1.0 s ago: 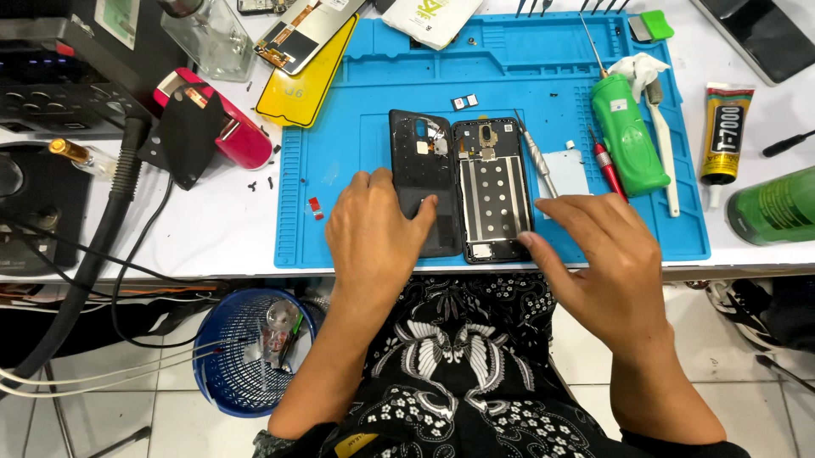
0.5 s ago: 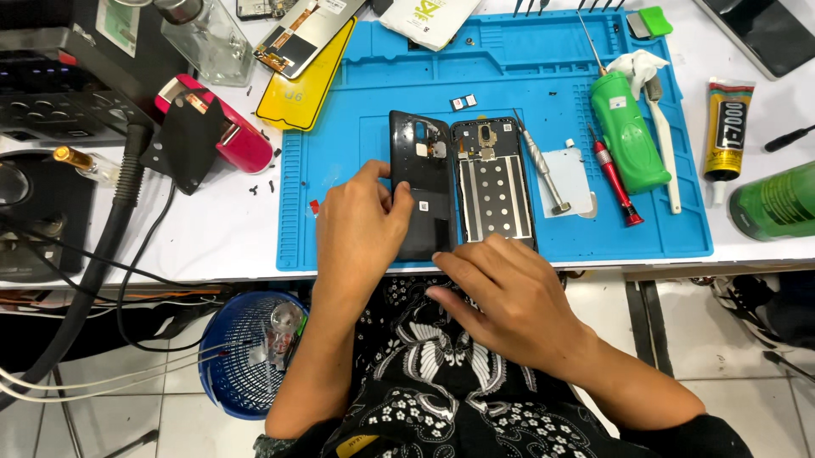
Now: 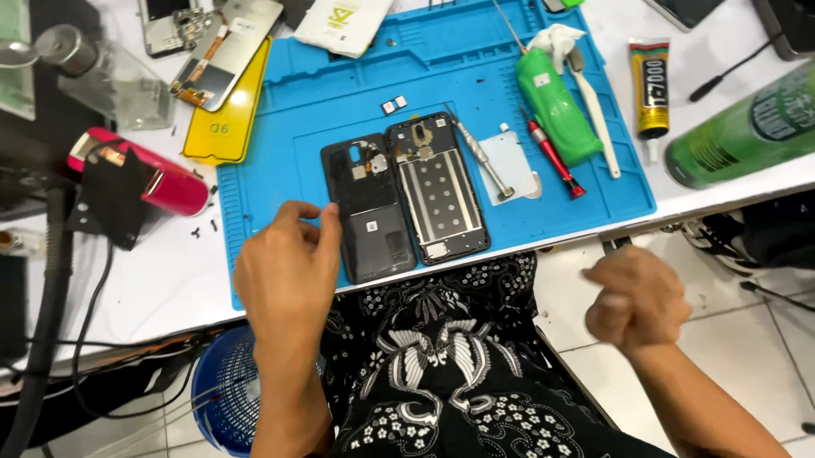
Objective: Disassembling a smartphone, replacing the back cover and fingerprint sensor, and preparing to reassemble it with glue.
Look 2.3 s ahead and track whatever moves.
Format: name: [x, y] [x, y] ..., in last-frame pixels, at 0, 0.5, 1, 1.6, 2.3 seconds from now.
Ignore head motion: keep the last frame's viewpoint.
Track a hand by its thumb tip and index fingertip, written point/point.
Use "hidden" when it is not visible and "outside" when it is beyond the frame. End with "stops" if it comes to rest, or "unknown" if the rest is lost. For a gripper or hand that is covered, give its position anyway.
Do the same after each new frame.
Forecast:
white drawer with wooden front: [694, 216] [694, 216] [671, 204] [738, 259] [738, 282]
left hand: [329, 209]/[320, 224] [465, 246]/[481, 206] [599, 317]/[616, 324] [611, 304]/[633, 310] [610, 289]/[644, 304]
right hand: [618, 303]/[598, 283] [737, 218]/[722, 235] [685, 214]/[684, 232] outside [675, 317]/[734, 337]

